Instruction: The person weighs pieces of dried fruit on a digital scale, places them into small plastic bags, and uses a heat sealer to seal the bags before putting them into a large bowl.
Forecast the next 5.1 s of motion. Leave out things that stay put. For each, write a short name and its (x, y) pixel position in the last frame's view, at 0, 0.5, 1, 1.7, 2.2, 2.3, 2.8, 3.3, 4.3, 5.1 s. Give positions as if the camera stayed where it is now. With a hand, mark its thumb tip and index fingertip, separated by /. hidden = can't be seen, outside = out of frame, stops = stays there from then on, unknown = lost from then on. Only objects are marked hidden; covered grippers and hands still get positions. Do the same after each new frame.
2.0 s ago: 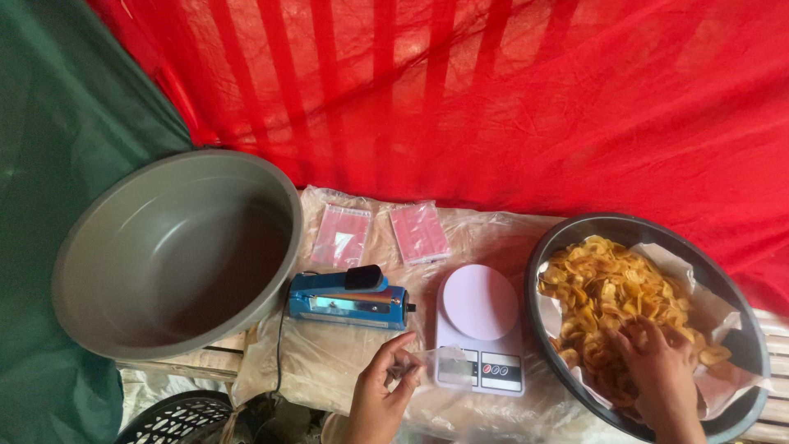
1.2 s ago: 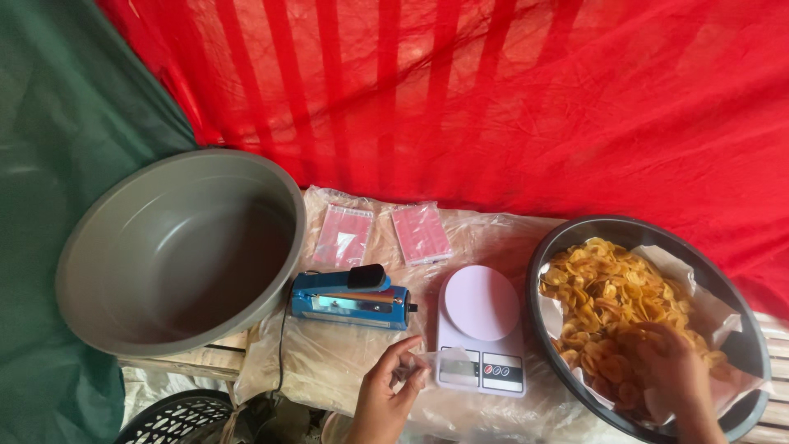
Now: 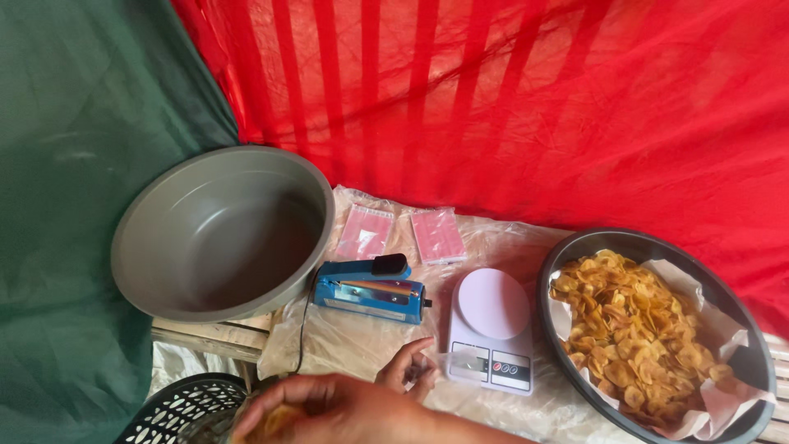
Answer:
small clear plastic bag: (451, 363) (455, 369) (500, 367) (515, 367) (448, 332) (440, 330) (468, 336) (479, 313) (487, 307) (482, 300)
left hand: (432, 374)/(427, 342) (443, 379)/(439, 347) (488, 376)/(487, 347) (500, 375)/(502, 344) (433, 336)/(427, 310) (428, 337)/(422, 310) (454, 333)/(450, 305) (474, 308)/(467, 281) (471, 305)/(464, 307) (472, 323)/(468, 316)

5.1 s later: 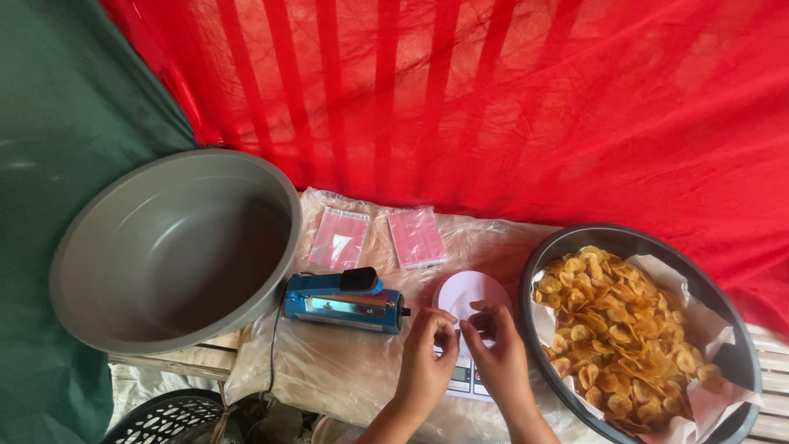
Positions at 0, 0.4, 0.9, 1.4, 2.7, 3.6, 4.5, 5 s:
small clear plastic bag: (465, 308) (471, 316) (469, 321) (474, 325) (463, 334) (465, 325) (485, 309) (481, 297)
left hand: (454, 334)/(448, 328) (444, 344)/(458, 326) (434, 330)/(440, 314) (453, 332)/(449, 329) (460, 338)/(445, 305) (436, 328)/(437, 306) (472, 319)/(485, 302) (469, 303)/(476, 293)
right hand: (466, 326)/(475, 308) (486, 333)/(490, 325) (501, 322)/(489, 312) (494, 328)/(483, 327) (484, 331)/(474, 327) (499, 316)/(492, 319) (581, 316)/(593, 282) (619, 322)/(624, 304)

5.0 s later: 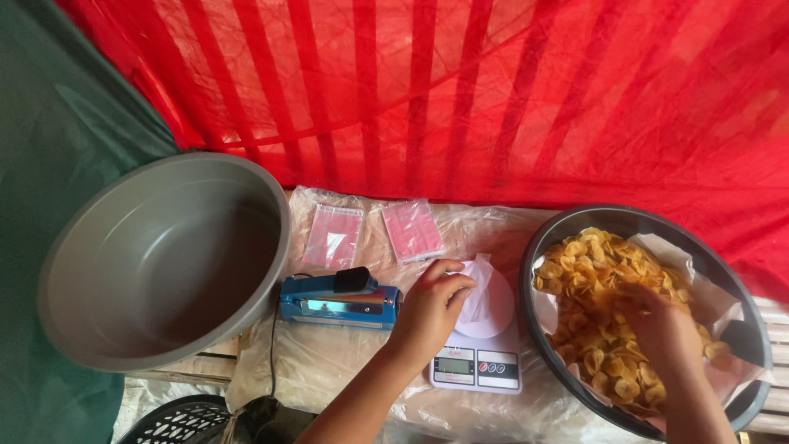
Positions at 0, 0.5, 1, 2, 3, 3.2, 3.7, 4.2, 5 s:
small clear plastic bag: (477, 290) (496, 304) (497, 299) (494, 292) (499, 293) (499, 296) (499, 294) (498, 291) (488, 312)
small bunch of dried fruit chips: (626, 303) (519, 294) (511, 283) hidden hidden hidden hidden hidden hidden
small bunch of dried fruit chips: hidden hidden hidden (612, 322) (513, 278) (504, 282) (499, 286) (498, 293) hidden
left hand: (465, 297)/(471, 286) (511, 303)/(516, 283) (494, 304)/(501, 274) (487, 293)/(486, 260) (507, 298)/(505, 268) (509, 296)/(500, 267) (500, 287)/(494, 260) (477, 281)/(477, 266) (466, 313)/(476, 295)
right hand: (622, 307)/(626, 289) (548, 291)/(538, 272) (519, 290)/(526, 270) (618, 327)/(625, 300) (522, 286)/(522, 265) (516, 289)/(514, 264) (520, 291)/(504, 267) (533, 288)/(523, 278) (513, 406)/(489, 369)

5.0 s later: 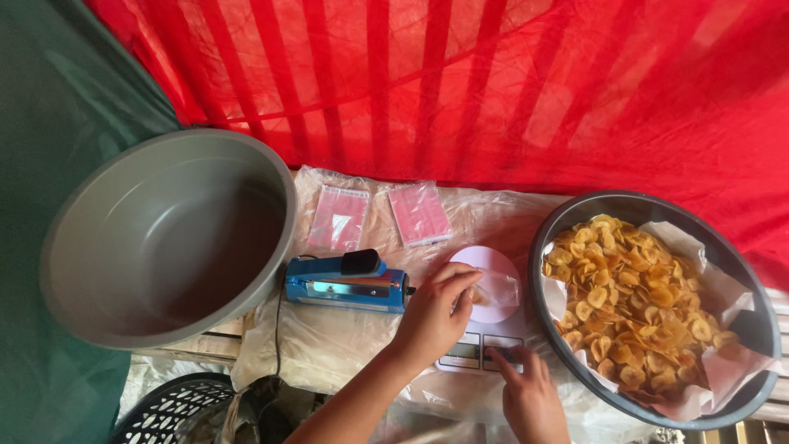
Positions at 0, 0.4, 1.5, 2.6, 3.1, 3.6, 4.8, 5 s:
small clear plastic bag: (492, 292) (488, 285) (495, 270) (461, 278) stops
dried fruit chip: hidden hidden hidden hidden hidden (601, 289) (467, 296) (467, 296)
left hand: (469, 293)/(480, 275) (462, 292)/(472, 274) (478, 269)/(486, 254) (436, 316)/(447, 307) (410, 331)/(435, 307) (437, 338)/(457, 316) (411, 334)/(424, 319) (415, 337)/(429, 320)
right hand: (514, 385)/(491, 349) (511, 384)/(489, 347) (515, 368)/(510, 344) outside/(471, 428) (506, 414)/(492, 392) (592, 296)/(599, 277) (607, 341)/(612, 330) (644, 333)/(640, 319)

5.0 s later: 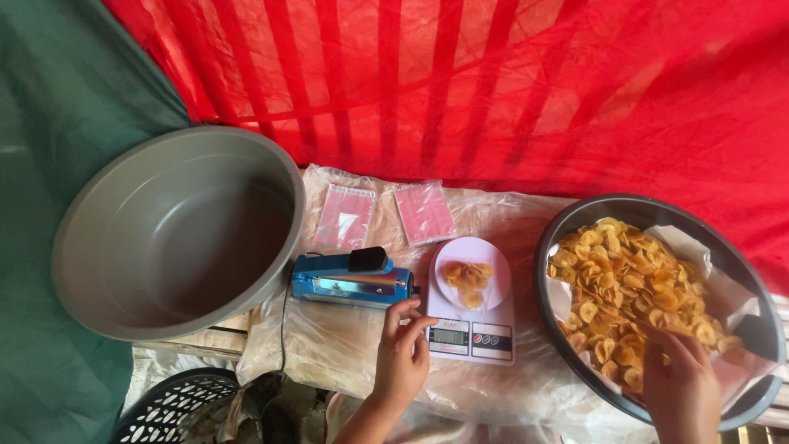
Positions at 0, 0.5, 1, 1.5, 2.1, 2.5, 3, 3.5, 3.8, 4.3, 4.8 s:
dried fruit chip: hidden hidden hidden hidden hidden hidden hidden hidden (612, 331) (474, 402) hidden
left hand: (419, 337)/(434, 321) (435, 348)/(449, 333) (431, 362)/(444, 345) (423, 354)/(438, 339) (419, 356)/(434, 341) (412, 352)/(426, 335) (414, 360)/(429, 342) (422, 358)/(437, 343) (419, 357)/(433, 341) (414, 360)/(426, 342) (419, 364)/(431, 348)
right hand: (650, 340)/(646, 325) (599, 315)/(602, 306) (479, 323)/(488, 317) (619, 330)/(616, 320) (584, 326)/(589, 311) (596, 346)/(600, 340) (494, 335)/(499, 319) (593, 323)/(588, 306) (597, 328)/(597, 314) (485, 406)/(482, 397) (494, 340)/(502, 333)

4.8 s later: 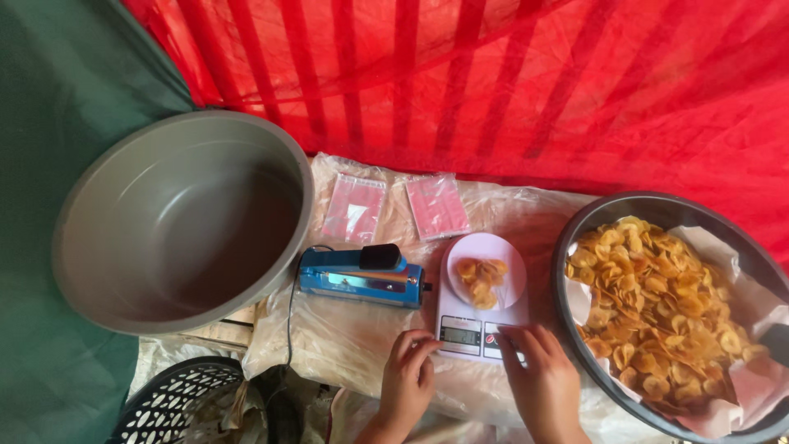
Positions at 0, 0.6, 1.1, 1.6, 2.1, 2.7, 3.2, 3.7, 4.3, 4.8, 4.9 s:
small clear plastic bag: (480, 277) (480, 277) (480, 277) (480, 277) (480, 277) (480, 277) (480, 277) (494, 274) (534, 354) (570, 354) (585, 348)
dried fruit chip: hidden hidden hidden (620, 325) (513, 387) hidden hidden hidden hidden hidden hidden
left hand: (423, 356)/(436, 340) (411, 332)/(414, 311) (412, 339)/(418, 318) (420, 342)/(427, 322) (419, 349)/(427, 329) (422, 342)/(427, 322) (446, 349)/(441, 341) (478, 295)/(476, 282) (494, 331)/(487, 328) (543, 306)/(533, 296) (542, 290)/(541, 262)
right hand: (501, 334)/(509, 327) (574, 413)/(562, 394) (595, 312)/(600, 294) (608, 321)/(613, 307) (528, 381)/(530, 368) (591, 386)/(590, 366) (518, 396)/(514, 384) (528, 317)/(519, 290) (565, 358)/(571, 343) (604, 330)/(611, 296) (602, 328)/(608, 270)

